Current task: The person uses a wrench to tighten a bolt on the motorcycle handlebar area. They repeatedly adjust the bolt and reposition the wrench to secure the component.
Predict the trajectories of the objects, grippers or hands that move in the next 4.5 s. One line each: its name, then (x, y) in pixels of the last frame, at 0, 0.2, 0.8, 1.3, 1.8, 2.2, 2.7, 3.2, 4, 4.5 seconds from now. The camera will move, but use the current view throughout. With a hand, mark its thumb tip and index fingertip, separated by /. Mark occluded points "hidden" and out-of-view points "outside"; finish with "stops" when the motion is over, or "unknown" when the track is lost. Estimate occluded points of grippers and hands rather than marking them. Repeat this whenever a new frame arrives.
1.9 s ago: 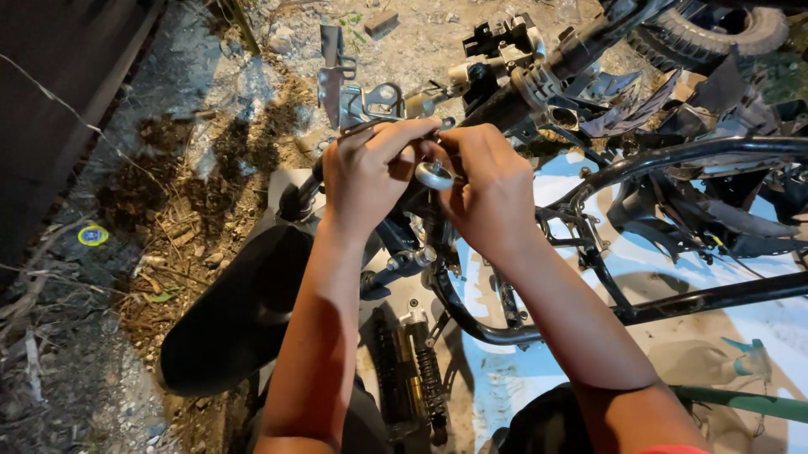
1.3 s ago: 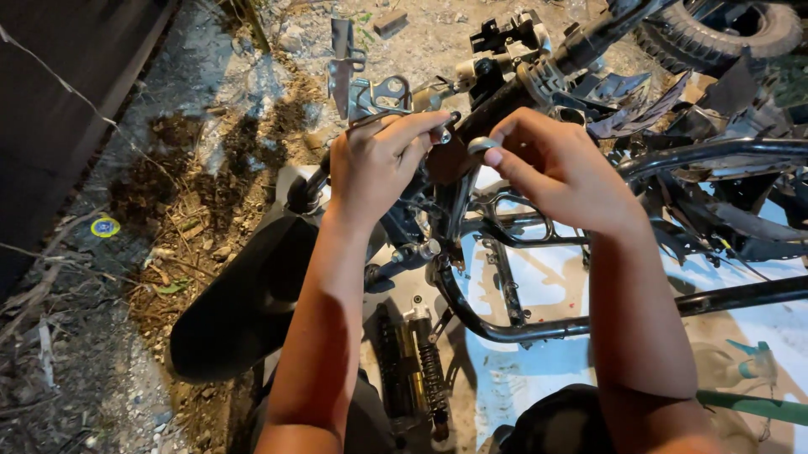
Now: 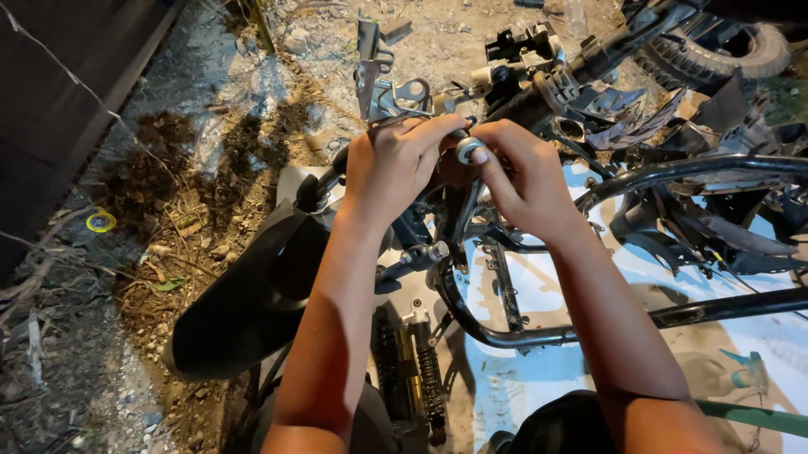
right hand: (478, 152)/(473, 137) (483, 148)/(492, 123) (486, 144)/(494, 135) (484, 167)/(491, 148) (461, 167)/(486, 133) (499, 162)/(467, 118) (485, 157)/(463, 112) (477, 168)/(470, 114) (470, 172)/(460, 120) (461, 152)/(489, 125)

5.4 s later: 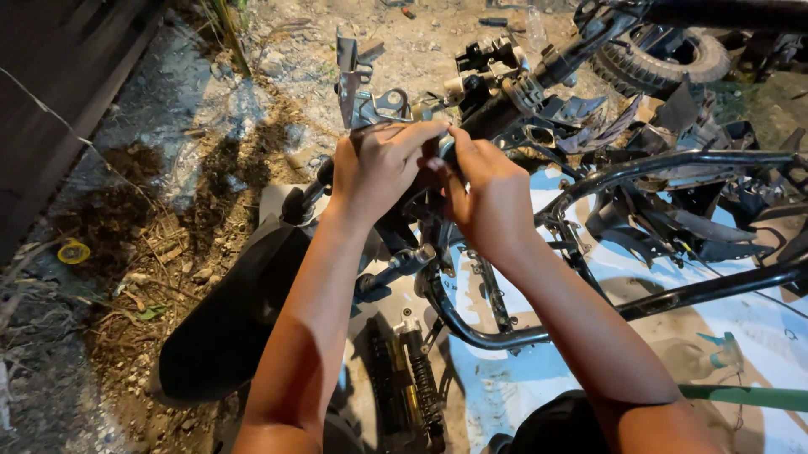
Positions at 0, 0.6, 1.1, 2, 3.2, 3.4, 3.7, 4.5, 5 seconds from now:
right hand: (447, 171)/(452, 126) (459, 134)/(461, 145) (443, 173)/(452, 138) (449, 163)/(446, 138) (443, 162)/(450, 138) (434, 158)/(457, 134) (439, 159)/(443, 138) (457, 169)/(444, 129) (438, 156)/(451, 119)

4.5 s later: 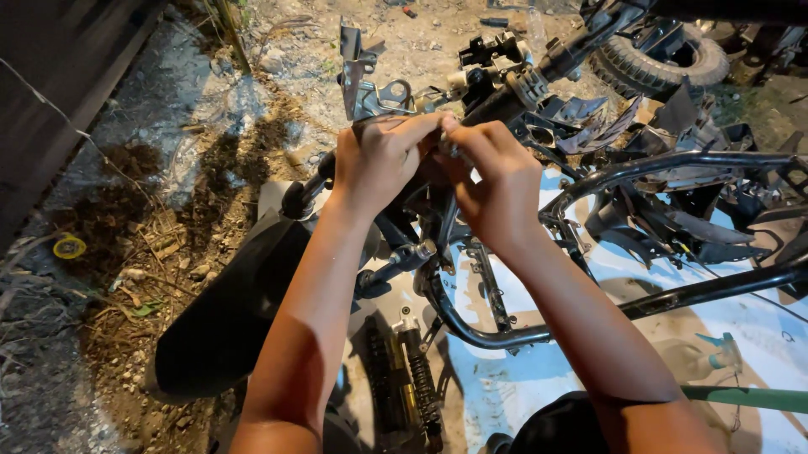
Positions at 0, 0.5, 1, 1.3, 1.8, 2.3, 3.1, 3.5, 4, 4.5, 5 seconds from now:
left hand: (423, 134)/(444, 113) (423, 129)/(448, 110) (430, 136)/(455, 107) (419, 153)/(425, 127) (423, 130)/(411, 126) (420, 132)/(411, 127) (420, 127)/(414, 133) (428, 132)/(407, 131) (425, 140)/(415, 130) (426, 137)/(405, 129) (424, 126)/(405, 128)
right hand: (460, 167)/(449, 125) (441, 153)/(455, 115) (439, 149)/(460, 119) (438, 155)/(458, 122) stops

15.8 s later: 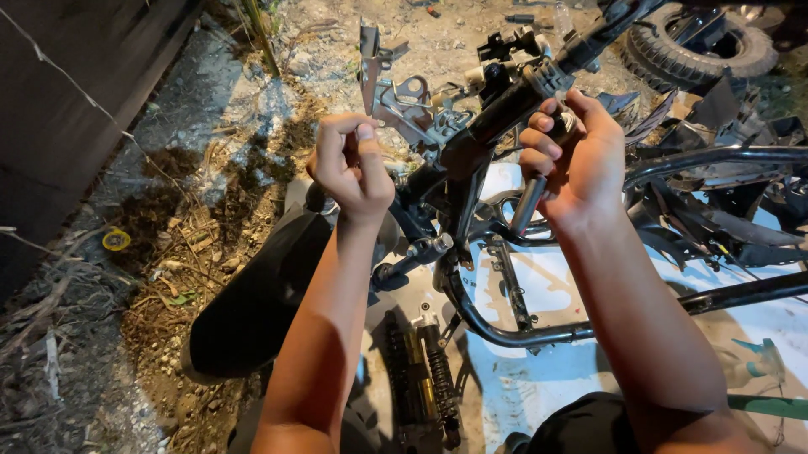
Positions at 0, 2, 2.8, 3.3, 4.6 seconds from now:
silver ratchet wrench with dark handle: (540, 174) (350, 407) hidden hidden hidden
right hand: (576, 90)/(557, 108) (348, 421)/(352, 417) (363, 326)/(364, 307) (359, 320)/(359, 305) (389, 353)/(387, 345)

